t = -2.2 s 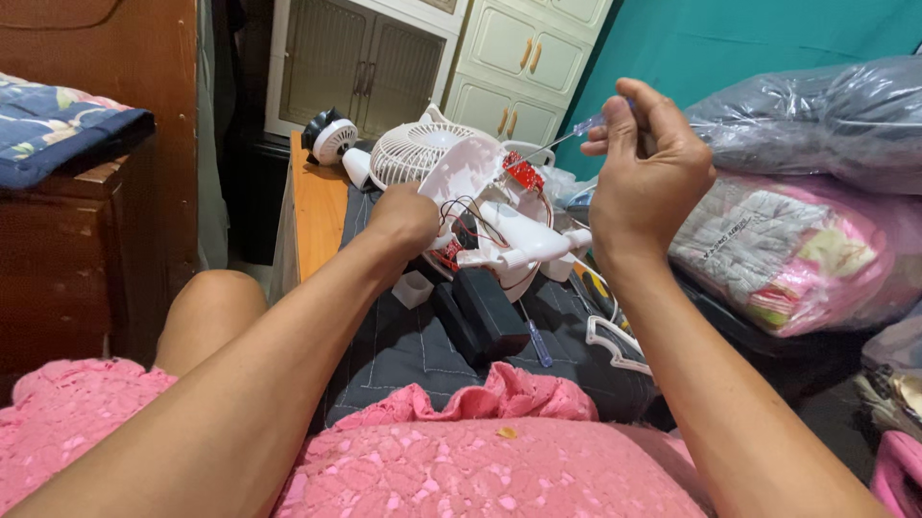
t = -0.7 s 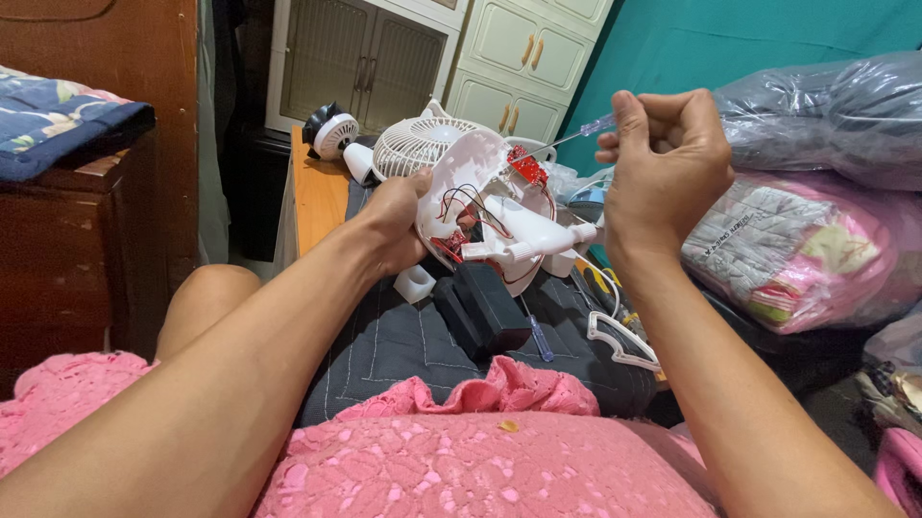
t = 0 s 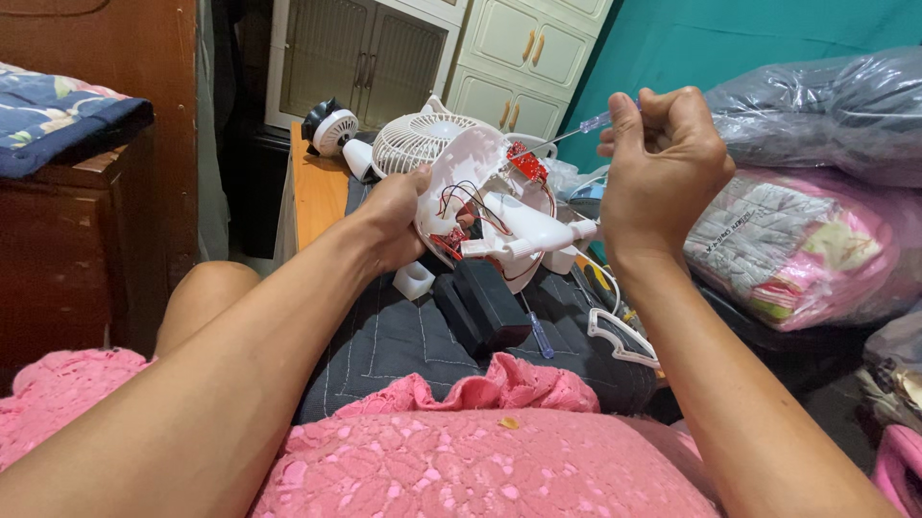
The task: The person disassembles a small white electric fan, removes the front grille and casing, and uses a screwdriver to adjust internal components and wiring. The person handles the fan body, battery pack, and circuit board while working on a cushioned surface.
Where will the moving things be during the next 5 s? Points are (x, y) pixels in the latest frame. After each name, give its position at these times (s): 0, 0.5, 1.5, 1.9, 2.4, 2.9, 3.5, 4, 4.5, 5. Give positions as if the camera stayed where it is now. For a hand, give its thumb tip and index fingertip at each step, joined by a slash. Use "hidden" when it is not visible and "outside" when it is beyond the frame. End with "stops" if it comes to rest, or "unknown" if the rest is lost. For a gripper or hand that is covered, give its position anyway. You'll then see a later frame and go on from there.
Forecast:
screwdriver with clear purple handle: (573, 132) (575, 135) (582, 133) (576, 130) (580, 138) (589, 145) (568, 146) (557, 148) (540, 149) (541, 151)
left hand: (421, 169)/(459, 184) (421, 169)/(459, 182) (425, 165)/(465, 181) (429, 172)/(468, 185) (429, 176)/(433, 181) (456, 142)/(452, 144) (452, 165)/(458, 138) (447, 164)/(459, 140) (442, 167)/(456, 139) (450, 172)/(458, 140)
right hand: (618, 90)/(634, 111) (624, 94)/(637, 114) (635, 95)/(646, 105) (638, 82)/(640, 109) (634, 97)/(636, 120) (625, 122)/(612, 131) (575, 136)/(575, 149) (565, 140)/(550, 150) (571, 146)/(538, 153) (572, 145)/(536, 150)

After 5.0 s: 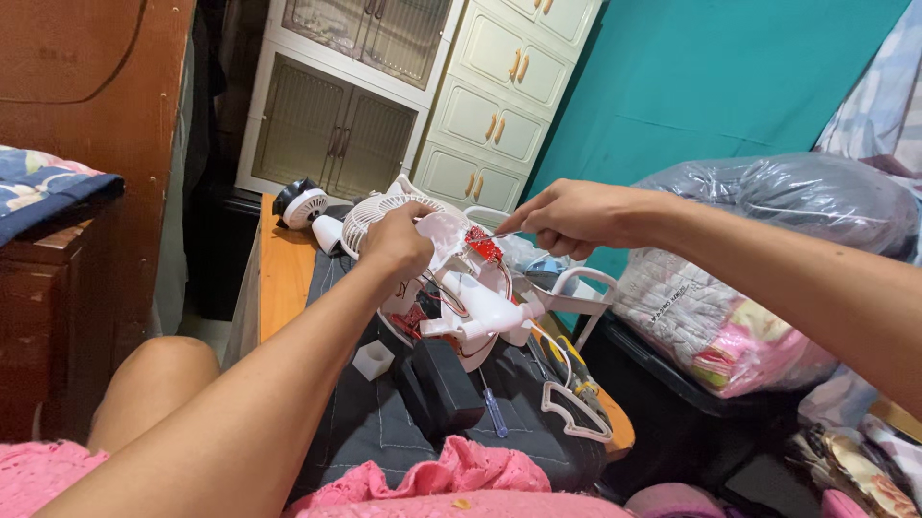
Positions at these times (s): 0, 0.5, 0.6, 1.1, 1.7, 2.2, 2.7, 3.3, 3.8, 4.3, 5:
screwdriver with clear purple handle: (504, 235) (502, 231) (502, 231) (496, 233) (493, 235) (491, 234) (493, 233) (500, 234) (491, 238) (486, 238) (505, 231)
right hand: (532, 232)/(501, 233) (527, 226)/(495, 235) (531, 231)/(501, 233) (518, 233)/(490, 236) (517, 233)/(491, 235) (522, 234)/(492, 232) (519, 224)/(500, 232) (531, 230)/(492, 231) (516, 237)/(478, 233) (514, 240)/(490, 237) (516, 238)/(526, 242)

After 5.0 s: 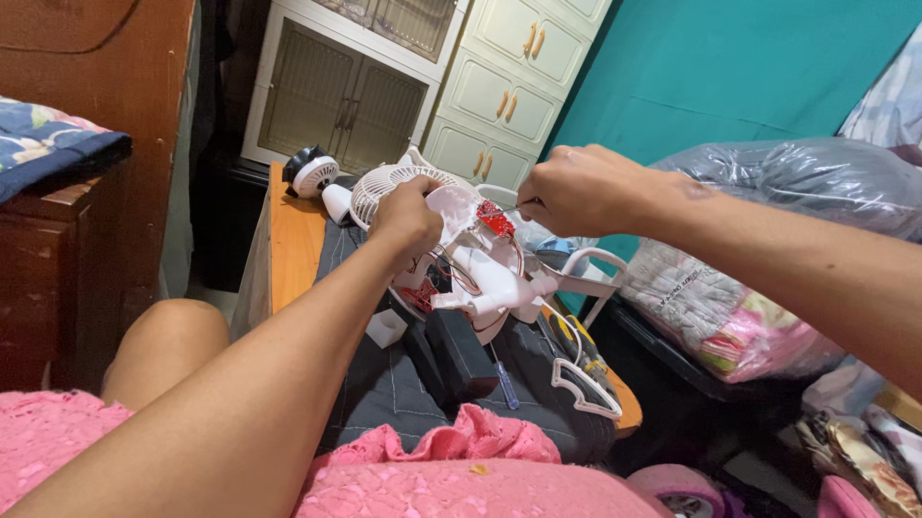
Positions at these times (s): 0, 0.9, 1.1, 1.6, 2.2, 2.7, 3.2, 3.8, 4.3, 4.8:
screwdriver with clear purple handle: (520, 206) (528, 208) (520, 207) (514, 210) (502, 212) (513, 211) (509, 212) (503, 212) (524, 209) (542, 206)
left hand: (432, 221)/(439, 191) (431, 221)/(440, 190) (430, 222)/(440, 191) (431, 221)/(439, 191) (430, 222)/(437, 190) (430, 221)/(438, 191) (430, 222)/(438, 191) (431, 220)/(440, 192) (439, 215)/(445, 183) (470, 216)/(482, 184)
right hand: (531, 213)/(542, 217) (527, 196)/(513, 211) (535, 210)/(516, 210) (532, 206)/(504, 212) (545, 214)/(504, 210) (533, 213)/(502, 212) (526, 213)/(486, 208) (531, 205)/(510, 216) (548, 211)/(516, 201) (555, 201)/(553, 216)

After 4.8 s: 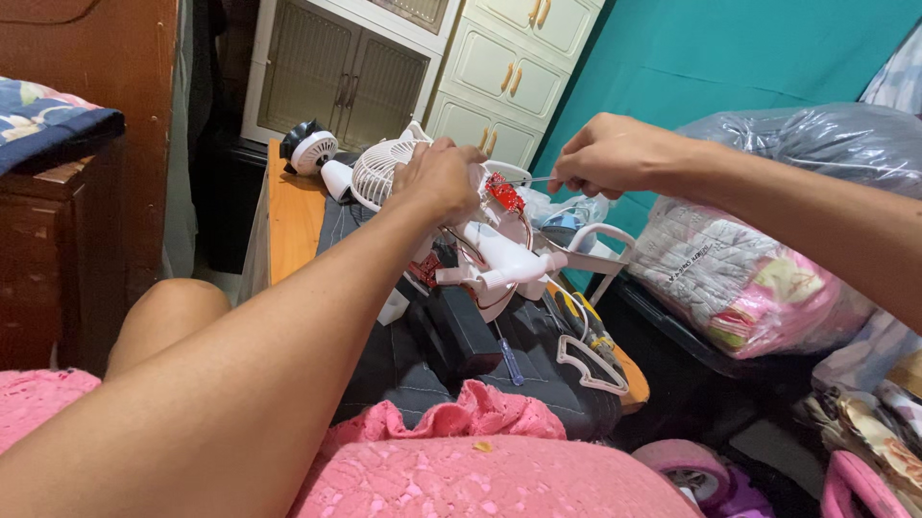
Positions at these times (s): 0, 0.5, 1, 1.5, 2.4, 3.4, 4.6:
left hand: (471, 193)/(482, 160) (478, 211)/(488, 166) (464, 226)/(488, 170) stops
right hand: (558, 175)/(556, 191) (556, 178)/(557, 180) (556, 165)/(562, 165) stops

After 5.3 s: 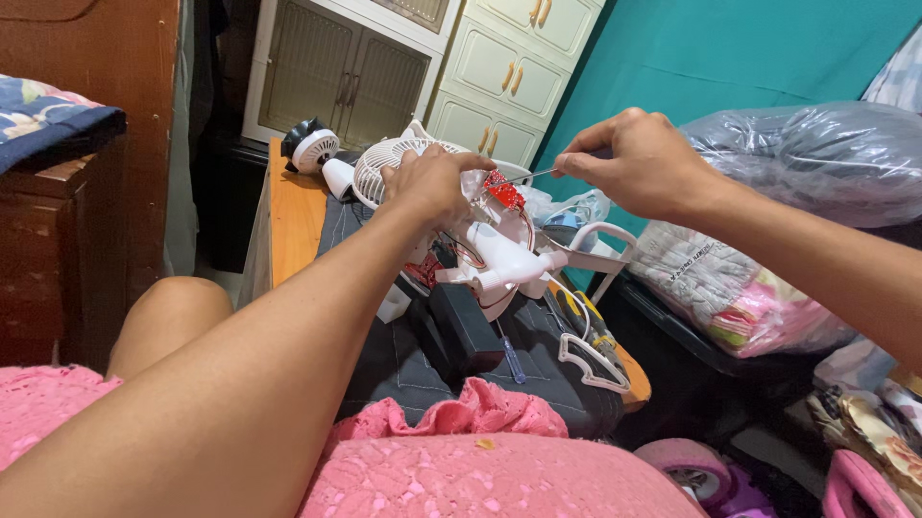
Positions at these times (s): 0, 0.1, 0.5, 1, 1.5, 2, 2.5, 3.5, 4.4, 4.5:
screwdriver with clear purple handle: (552, 171) (551, 169) (545, 168) (553, 166) (555, 147) (553, 157) (550, 151) (560, 160) stops
left hand: (462, 225)/(491, 167) (470, 231)/(490, 169) (465, 221)/(495, 180) (469, 222)/(491, 186) stops
right hand: (563, 164)/(564, 170) (562, 160)/(564, 171) (553, 156)/(551, 179) (562, 145)/(584, 164) (552, 118)/(563, 149) (569, 119)/(555, 151) (553, 120)/(576, 143) (574, 127)/(606, 133) (589, 123)/(606, 127) (594, 131)/(604, 124)

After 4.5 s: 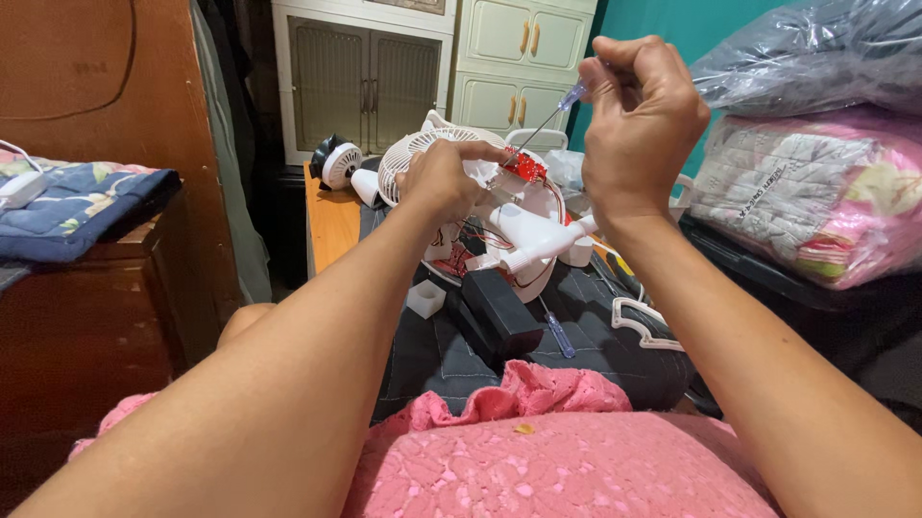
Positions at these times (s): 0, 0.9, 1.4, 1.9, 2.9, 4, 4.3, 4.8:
screwdriver with clear purple handle: (559, 108) (557, 122) (564, 119) (572, 123) (569, 137) (596, 200) (590, 216) (596, 211)
right hand: (589, 62)/(598, 50) (617, 92)/(639, 117) (604, 83)/(612, 104) (599, 76)/(613, 90) (601, 102)/(622, 99) (654, 187)/(656, 185) (640, 202)/(620, 206) (643, 190)/(612, 212)

